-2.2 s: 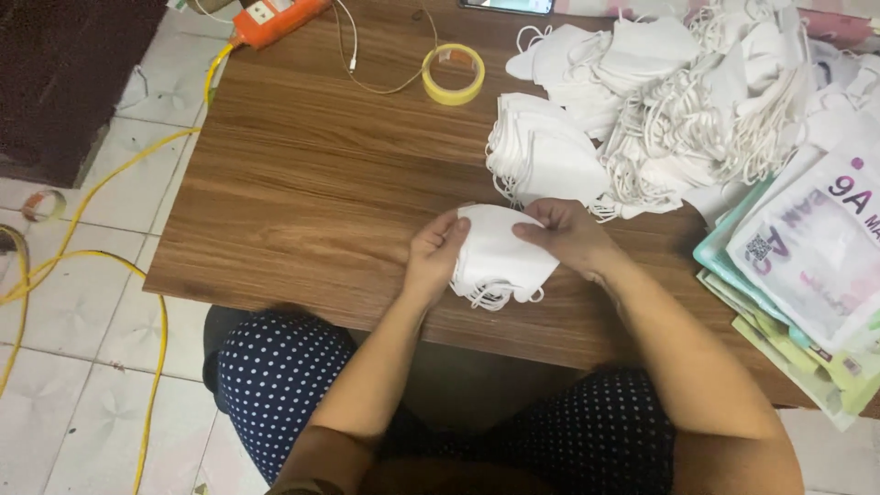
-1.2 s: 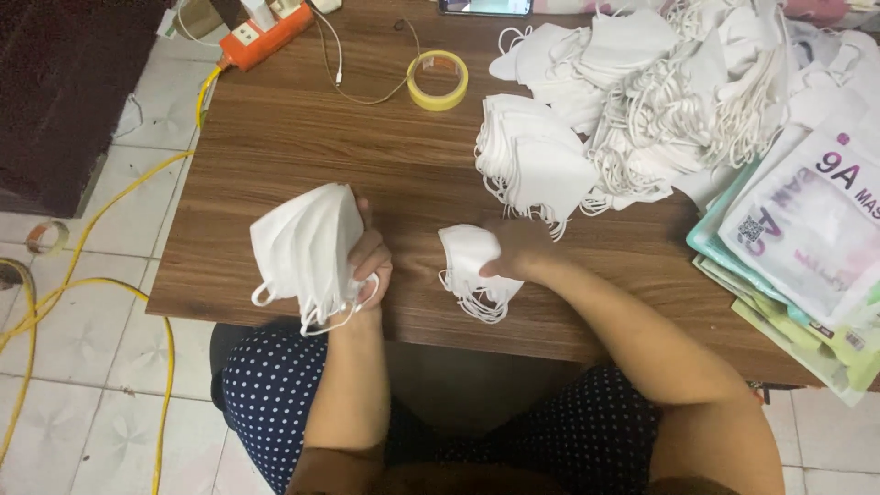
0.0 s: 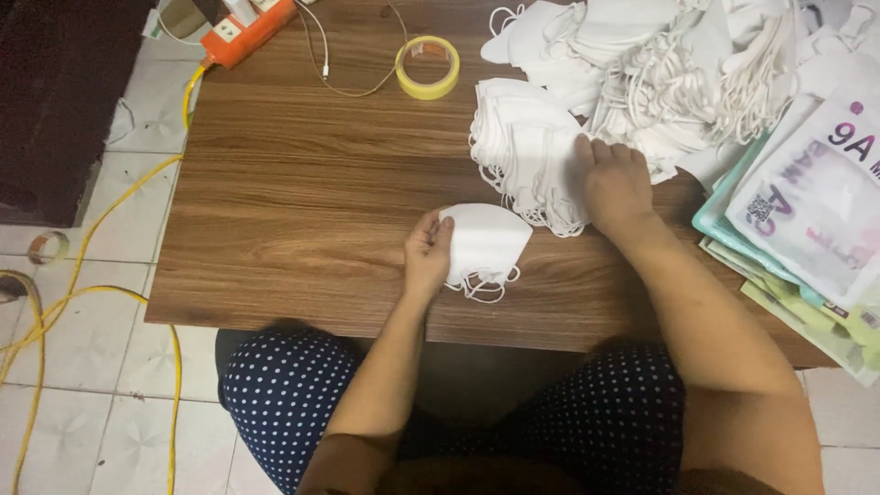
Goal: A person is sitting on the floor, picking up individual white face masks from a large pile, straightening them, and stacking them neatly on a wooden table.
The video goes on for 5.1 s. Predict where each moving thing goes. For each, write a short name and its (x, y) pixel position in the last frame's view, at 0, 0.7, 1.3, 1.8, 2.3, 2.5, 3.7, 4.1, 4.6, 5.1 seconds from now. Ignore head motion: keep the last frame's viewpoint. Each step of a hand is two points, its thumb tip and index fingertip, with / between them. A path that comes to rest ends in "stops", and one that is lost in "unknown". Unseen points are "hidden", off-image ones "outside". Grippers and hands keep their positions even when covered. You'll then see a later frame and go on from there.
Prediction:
white face mask: hidden (559, 176) (503, 250) (494, 254) hidden hidden hidden hidden hidden hidden
white face mask: hidden hidden hidden hidden hidden hidden (562, 179) (499, 249) (493, 252) hidden
left hand: (448, 217)/(453, 210) (446, 220)/(451, 210) (452, 222)/(456, 212) (446, 222)/(460, 214) (444, 223)/(447, 210) (461, 232)/(439, 194) (459, 236)/(467, 221) (447, 226)/(460, 223) stops
right hand: (592, 175)/(584, 140) (583, 181)/(588, 156) (503, 231)/(504, 221) (486, 237)/(492, 229) (479, 239)/(495, 200) (483, 237)/(494, 218) (593, 166)/(596, 159) (498, 231)/(504, 221) (502, 226)/(505, 218) (579, 187)/(601, 155)

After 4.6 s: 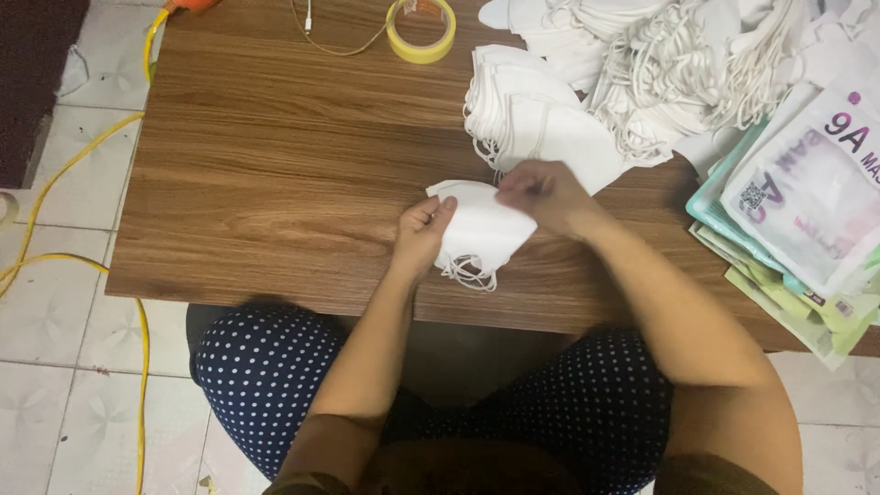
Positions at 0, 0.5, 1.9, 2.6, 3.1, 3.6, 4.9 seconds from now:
white face mask: hidden (557, 155) (488, 225) hidden hidden hidden hidden
white face mask: hidden hidden hidden (552, 155) (558, 149) (490, 223) hidden
right hand: (500, 200)/(502, 192) (577, 163)/(601, 131) (489, 210)/(497, 204) (572, 163)/(590, 125) (581, 133)/(584, 126) (489, 200)/(494, 190) (566, 158)/(584, 128)

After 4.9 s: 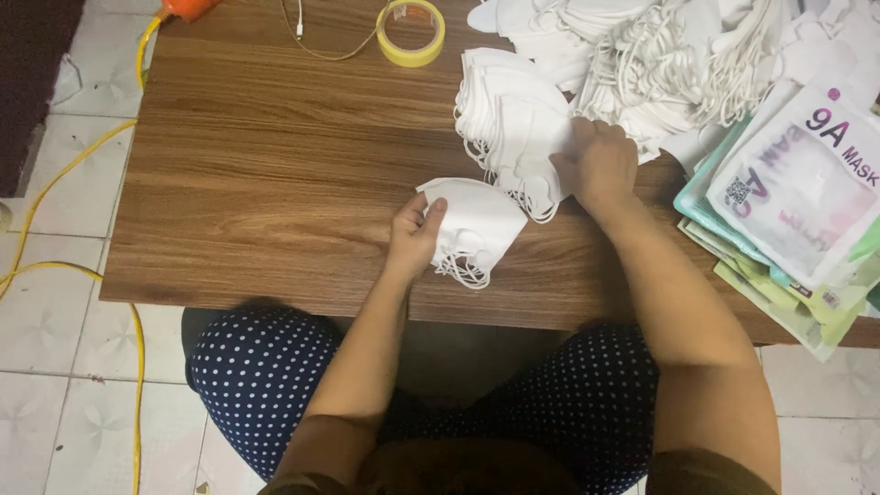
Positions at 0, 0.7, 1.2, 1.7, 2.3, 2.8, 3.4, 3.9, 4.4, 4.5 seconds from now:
stack of white face masks: (474, 224) (479, 219) (474, 216) (473, 216) (471, 217) (470, 218) (472, 228) (467, 223) (455, 218) (453, 217)
white face mask: (543, 155) (546, 157) (551, 163) (555, 164) (552, 167) (555, 162) (498, 233) hidden hidden hidden
left hand: (436, 201)/(442, 192) (459, 212)/(463, 195) (454, 212)/(462, 198) (453, 212)/(460, 197) (452, 211)/(459, 194) (452, 212)/(457, 194) (446, 199)/(459, 200) (444, 203)/(444, 196) (422, 196)/(426, 194) (419, 196)/(424, 193)
right hand: (561, 158)/(577, 129) (570, 143)/(578, 125) (582, 141)/(579, 126) (583, 149)/(584, 135) (583, 151)/(580, 149) (595, 135)/(594, 116) (508, 197)/(497, 194) (546, 157)/(548, 133) (548, 171)/(582, 106) (551, 164)/(585, 102)

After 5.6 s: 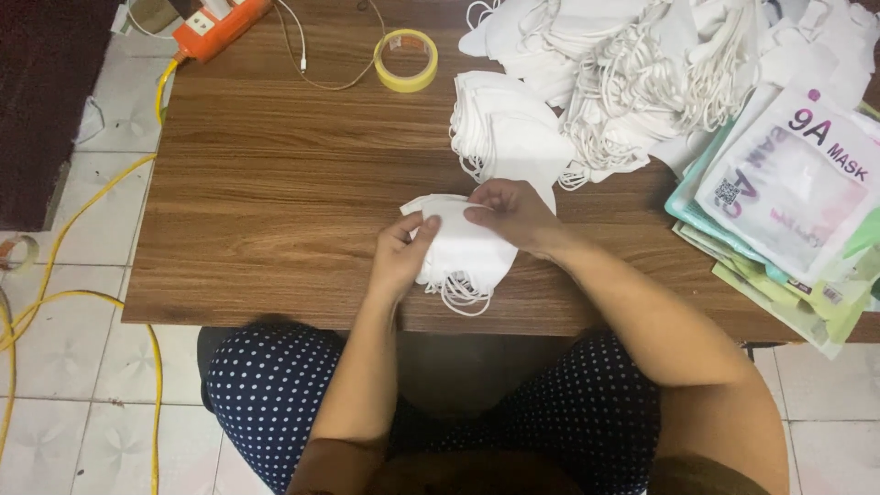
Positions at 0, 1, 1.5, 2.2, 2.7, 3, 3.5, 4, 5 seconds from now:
stack of white face masks: (458, 245) (447, 235) (459, 248) (461, 246) (461, 243) (441, 244) (450, 221) (444, 225) (462, 235)
white face mask: hidden (530, 162) (473, 252) hidden hidden hidden hidden hidden hidden
left hand: (433, 222)/(438, 221) (413, 218)/(417, 206) (422, 219)/(433, 210) (431, 226)/(439, 215) (441, 235)/(445, 220) (404, 211)/(418, 207) (391, 210)/(403, 186) (370, 207)/(386, 181) (431, 235)/(397, 177)
right hand: (465, 216)/(469, 208) (560, 151)/(562, 138) (475, 220)/(477, 217) (463, 250)/(471, 182) (481, 206)/(479, 183) (462, 248)/(451, 203) (449, 260)/(469, 223) (471, 248)/(477, 222) (476, 239)/(477, 214)

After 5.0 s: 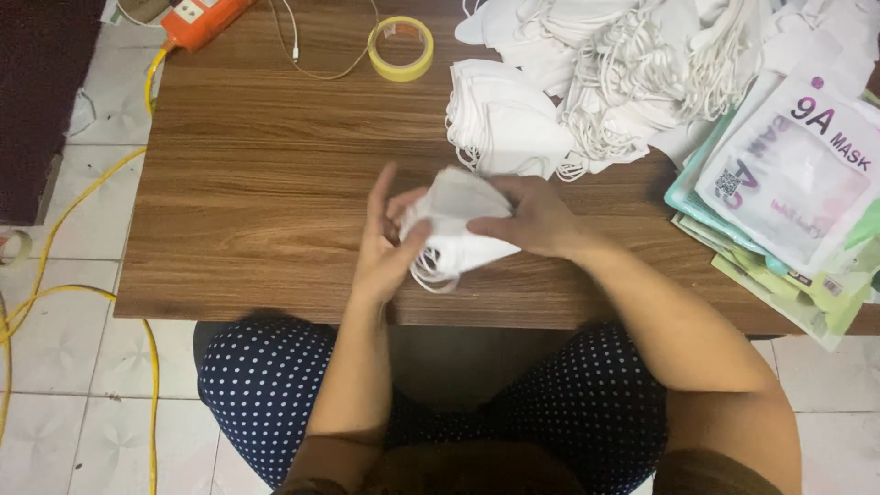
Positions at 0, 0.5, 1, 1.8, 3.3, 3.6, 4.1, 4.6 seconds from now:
stack of white face masks: (461, 227) (428, 252) (419, 259) (429, 262) (433, 266) (438, 266) stops
left hand: (429, 227)/(394, 167) (375, 198)/(415, 208) (383, 199)/(421, 215) (392, 197)/(427, 223) (395, 196)/(423, 233) (394, 196)/(422, 235) (401, 197)/(433, 230) (396, 197)/(422, 237)
right hand: (474, 231)/(476, 205) (429, 286)/(436, 249) (452, 256)/(445, 224) (450, 243)/(443, 215) (446, 247)/(433, 213) (445, 249)/(433, 224) (450, 243)/(436, 222) (452, 233)/(437, 206)

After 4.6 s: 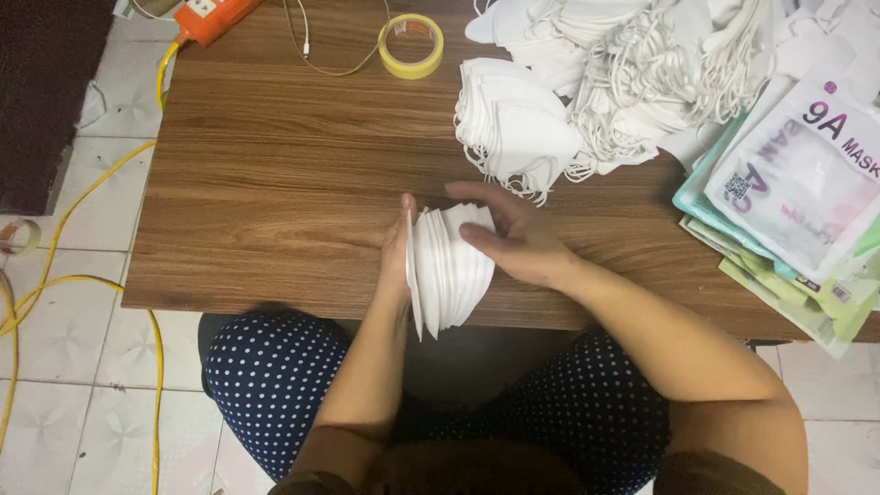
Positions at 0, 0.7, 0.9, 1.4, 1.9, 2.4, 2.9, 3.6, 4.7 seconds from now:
stack of white face masks: (448, 264) (451, 269) (453, 271) (453, 272) (455, 270) (458, 264) (616, 96) (632, 67) (632, 67)
small bundle of white face masks: hidden hidden hidden hidden hidden hidden (485, 198) (391, 193) (311, 228)
thin stack of white face masks: hidden hidden hidden hidden hidden hidden hidden (458, 209) (400, 184)
left hand: (405, 192)/(429, 233) (405, 193)/(430, 232) (409, 195)/(431, 231) (408, 195)/(429, 230) (410, 197)/(432, 231) (410, 198)/(436, 226) (444, 221)/(422, 197) (386, 236)/(385, 210) (324, 258)/(314, 244)
right hand: (461, 229)/(446, 202) (465, 230)/(446, 219) (457, 236)/(447, 228) (461, 228)/(444, 213) (462, 230)/(444, 213) (447, 248)/(455, 178) (616, 134)/(656, 71) (471, 231)/(482, 189) (489, 194)/(495, 160)

